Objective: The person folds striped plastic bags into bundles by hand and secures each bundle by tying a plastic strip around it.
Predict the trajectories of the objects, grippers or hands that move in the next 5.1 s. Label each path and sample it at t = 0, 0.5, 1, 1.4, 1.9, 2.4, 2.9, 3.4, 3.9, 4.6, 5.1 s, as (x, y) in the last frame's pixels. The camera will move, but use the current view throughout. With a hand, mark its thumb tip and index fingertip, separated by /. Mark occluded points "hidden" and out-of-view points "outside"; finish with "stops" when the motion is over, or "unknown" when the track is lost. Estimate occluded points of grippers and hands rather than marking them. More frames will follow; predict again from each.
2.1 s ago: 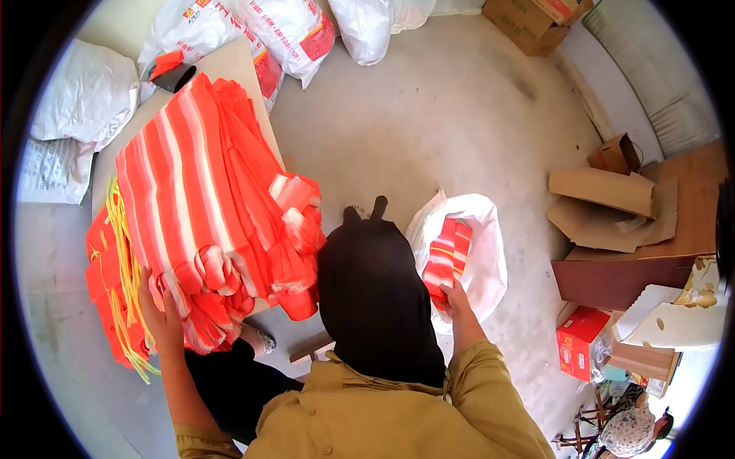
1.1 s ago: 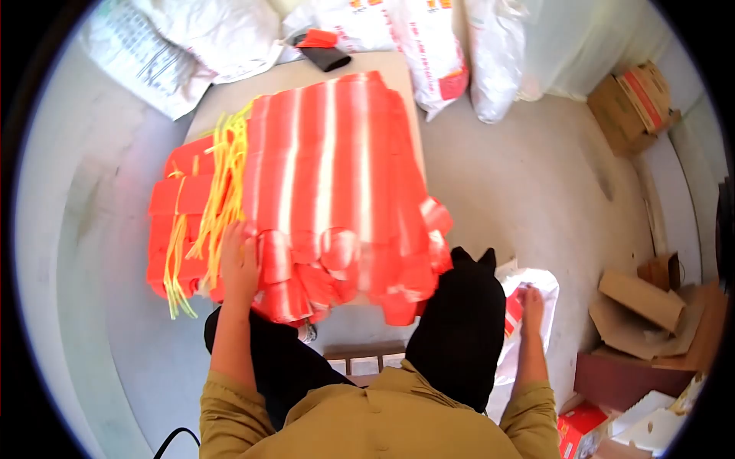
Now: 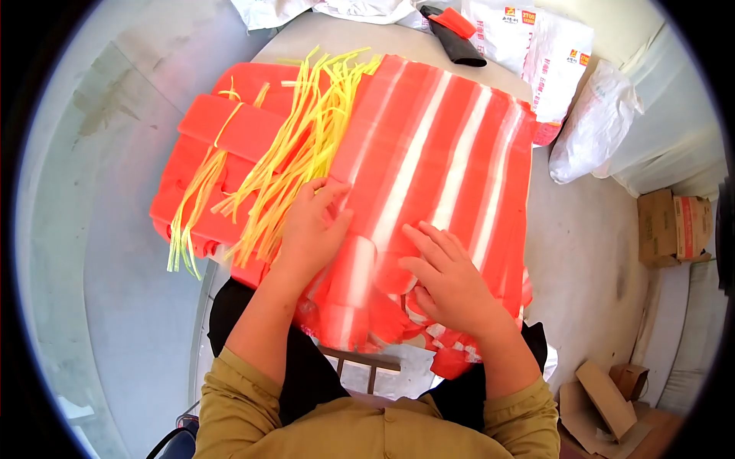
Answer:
left hand: (347, 213)/(345, 187) (334, 208)/(333, 180) (293, 186)/(317, 176) (298, 181)/(319, 168) (323, 193)/(317, 170) (297, 266)/(285, 206) (396, 242)/(395, 190) (380, 254)/(404, 243) (395, 250)/(409, 232) (393, 249)/(402, 239) (392, 293)/(399, 283)
right hand: (426, 282)/(408, 264) (418, 264)/(415, 252) (442, 237)/(431, 233) (450, 234)/(437, 224) (454, 232)/(440, 224) (416, 270)/(410, 265) (411, 289)/(406, 284) (421, 274)/(419, 269) (494, 238)/(489, 227) (486, 341)/(461, 321) (471, 267)/(448, 260)

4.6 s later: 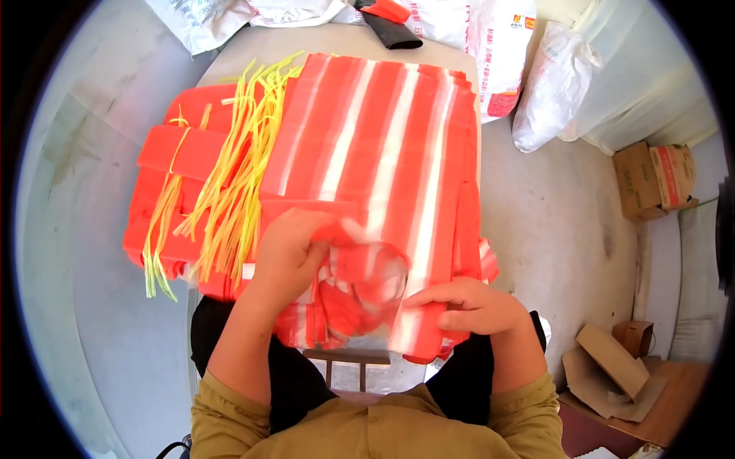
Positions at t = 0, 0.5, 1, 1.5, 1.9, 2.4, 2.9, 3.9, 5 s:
bunch of red-and-white striped plastic bags: (367, 158) (360, 165) (354, 162) (355, 162) (356, 161) (356, 161) (352, 160) (348, 160) (350, 200)
left hand: (326, 241)/(332, 229) (334, 284)/(339, 274) (333, 290)/(341, 276) (335, 290)/(350, 277) (337, 290)/(353, 278) (341, 287)/(347, 276) (344, 264)/(347, 250) (320, 255)/(335, 225) (292, 261)/(292, 253)
right hand: (437, 323)/(408, 304) (405, 247)/(385, 244) (377, 253)/(378, 241) (371, 246)/(368, 238) (363, 244)/(352, 228) (359, 244)/(354, 223) (368, 225)/(369, 214) (373, 262)/(356, 236) (391, 255)/(396, 255)

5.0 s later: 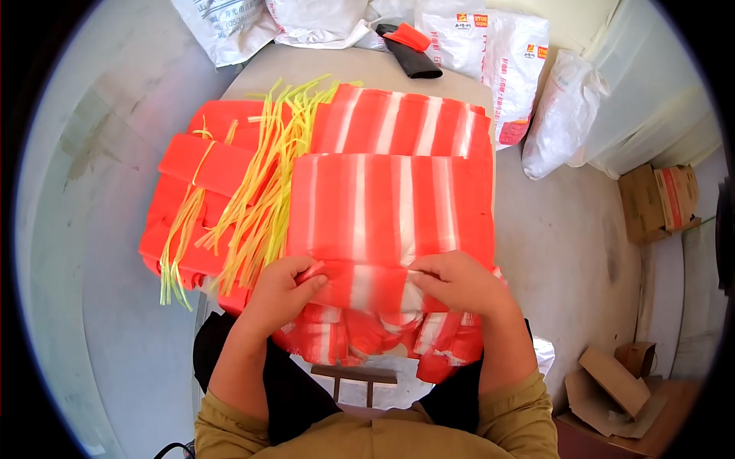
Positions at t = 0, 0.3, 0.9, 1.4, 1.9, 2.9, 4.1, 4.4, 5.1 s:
bunch of red-and-white striped plastic bags: (379, 227) (377, 226) (374, 225) (375, 226) (377, 224) (395, 263) (396, 253) stops
left hand: (320, 282)/(320, 274) (318, 265)/(321, 263) (292, 282)/(290, 263) (295, 290)/(291, 273) (302, 303)/(298, 273) (299, 283)/(304, 273) (310, 262)/(301, 229) stops
right hand: (416, 281)/(419, 280) (454, 282)/(448, 243) (458, 258)/(459, 249) (463, 264)/(459, 259) (462, 286)/(453, 255) (489, 280)/(486, 273) (479, 281)/(480, 228) (478, 281)/(471, 239) (483, 240)/(482, 225)

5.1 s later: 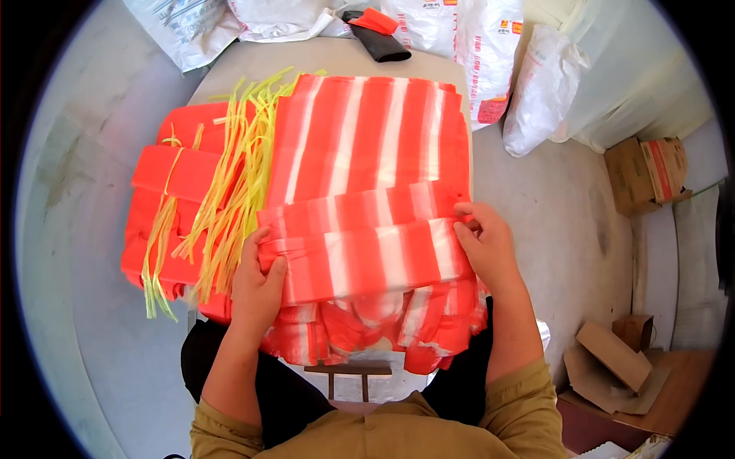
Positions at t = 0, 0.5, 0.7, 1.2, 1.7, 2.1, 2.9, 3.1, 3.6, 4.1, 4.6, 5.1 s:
bunch of red-and-white striped plastic bags: (366, 243) (354, 242) (352, 244) (349, 245) (350, 245) (353, 244) (358, 234) (350, 228) (351, 229) (353, 225) (411, 215) (366, 237)
left hand: (279, 259)/(267, 229) (277, 258)/(264, 229) (271, 262)/(260, 231) (292, 277)/(274, 239) (315, 302)/(329, 258) (302, 295)/(311, 255) (265, 242)/(262, 222) (292, 241)/(270, 199) (327, 260)/(339, 215) (323, 257)/(332, 219) (313, 261)/(320, 231) (355, 279)/(334, 226)
right hand: (460, 225)/(458, 209) (358, 317)/(337, 275) (361, 312)/(336, 287) (362, 296)/(336, 270) (398, 287)/(371, 252) (424, 275)/(400, 244) (451, 209)/(460, 186) (407, 237)/(399, 200) (386, 244)/(361, 219) (419, 229)/(398, 211) (477, 210)/(538, 179) (406, 219)/(416, 185)

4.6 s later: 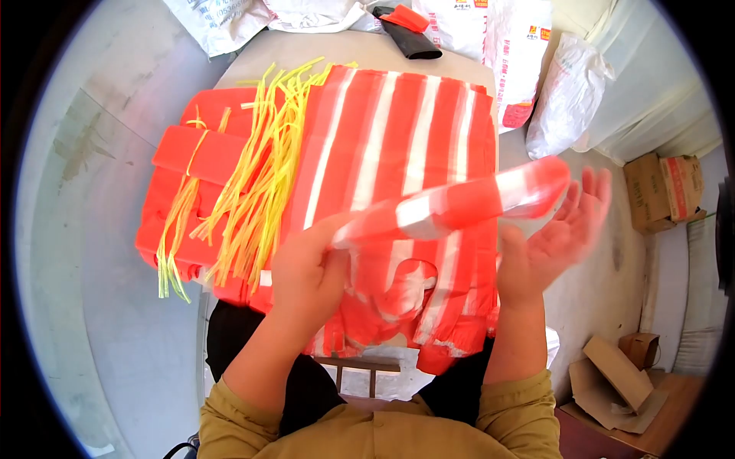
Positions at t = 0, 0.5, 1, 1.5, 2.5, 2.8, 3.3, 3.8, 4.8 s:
bunch of red-and-white striped plastic bags: (442, 210) (394, 230) (394, 233) (395, 233) (394, 227) (404, 226) (411, 225) (406, 224) (383, 232)
yellow plastic tying strip: hidden hidden hidden hidden hidden hidden hidden (331, 208) (350, 206)
left hand: (340, 250)/(350, 220) (380, 271)/(362, 217) (383, 283)/(379, 232) (386, 285)/(386, 233) (398, 286)/(384, 227) (343, 246)/(328, 210) (284, 215)/(271, 200) (303, 224)/(337, 230) (379, 254)/(376, 230)
right hand: (508, 210)/(569, 183) (435, 215)/(445, 182) (398, 240)/(427, 187) (392, 241)/(431, 185) (390, 249)/(433, 189) (400, 246)/(447, 184) (412, 244)/(451, 183) (410, 241)/(447, 187) (433, 265)/(432, 221)

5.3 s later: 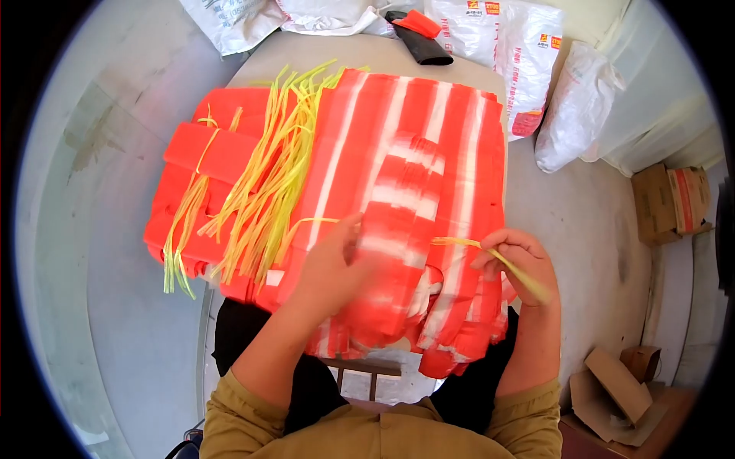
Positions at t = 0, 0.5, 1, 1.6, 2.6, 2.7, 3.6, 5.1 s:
yellow plastic tying strip: (438, 241) (435, 240) (440, 239) (419, 212) (404, 256) (403, 255) (399, 239) (412, 256)
left hand: (372, 256)/(362, 224) (316, 228)/(321, 210) (346, 230)/(357, 226) (373, 262)/(382, 248) (391, 260)/(393, 248) (391, 257)/(392, 245) (367, 241)/(353, 244) (395, 260)/(399, 242)
right hand: (495, 248)/(482, 239) (471, 236)/(469, 229) (478, 216)/(465, 242) (425, 239)/(419, 228) (408, 259)/(409, 254) (407, 259)/(407, 256) (439, 235)/(450, 244) (406, 254)/(410, 254)

